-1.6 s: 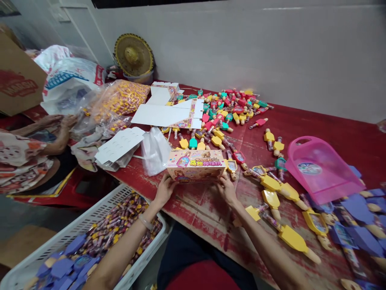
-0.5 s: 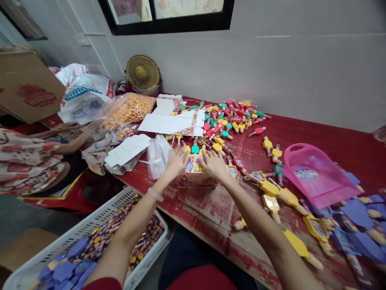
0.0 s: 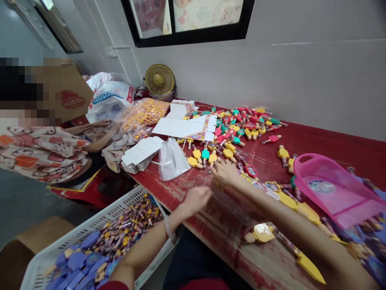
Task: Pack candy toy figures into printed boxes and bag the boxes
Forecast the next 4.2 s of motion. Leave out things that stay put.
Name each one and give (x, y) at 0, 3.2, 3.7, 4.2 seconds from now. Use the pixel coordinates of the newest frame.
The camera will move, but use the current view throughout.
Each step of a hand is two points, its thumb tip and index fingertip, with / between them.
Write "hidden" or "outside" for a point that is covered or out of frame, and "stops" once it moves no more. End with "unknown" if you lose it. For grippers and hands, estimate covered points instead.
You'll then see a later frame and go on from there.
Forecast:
printed candy toy box: hidden hidden (234, 182) (224, 185)
clear plastic bag: (173, 160) hidden (237, 184) (223, 198)

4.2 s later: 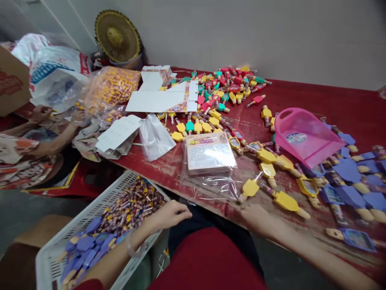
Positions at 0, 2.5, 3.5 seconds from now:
printed candy toy box: (209, 153) (205, 167) (207, 163)
clear plastic bag: (209, 165) (204, 175) (207, 165)
left hand: (189, 202)/(190, 209) (168, 188)/(176, 188) (180, 173)/(182, 177)

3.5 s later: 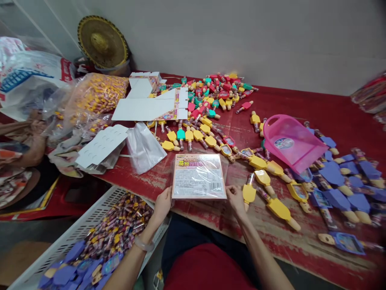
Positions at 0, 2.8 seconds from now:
printed candy toy box: (199, 176) outside
clear plastic bag: (199, 178) outside
fold-up printed carton with white inside: (151, 107) (158, 103)
left hand: (172, 187)/(174, 191) (173, 118)/(170, 115)
right hand: (224, 187)/(225, 191) (311, 170)/(302, 155)

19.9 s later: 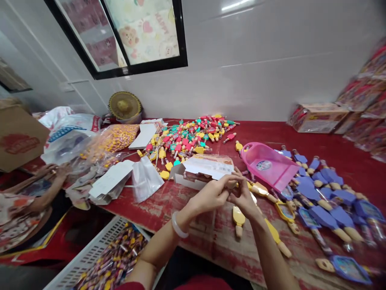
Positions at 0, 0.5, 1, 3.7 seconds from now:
fold-up printed carton with white inside: (204, 172) (213, 169) (227, 177) hidden
left hand: (229, 191)/(244, 179) (217, 180)/(217, 173) (190, 181)/(193, 170) unknown
right hand: (225, 197)/(232, 171) (237, 190)/(240, 168) (244, 178)/(252, 170) (246, 187)/(225, 177)

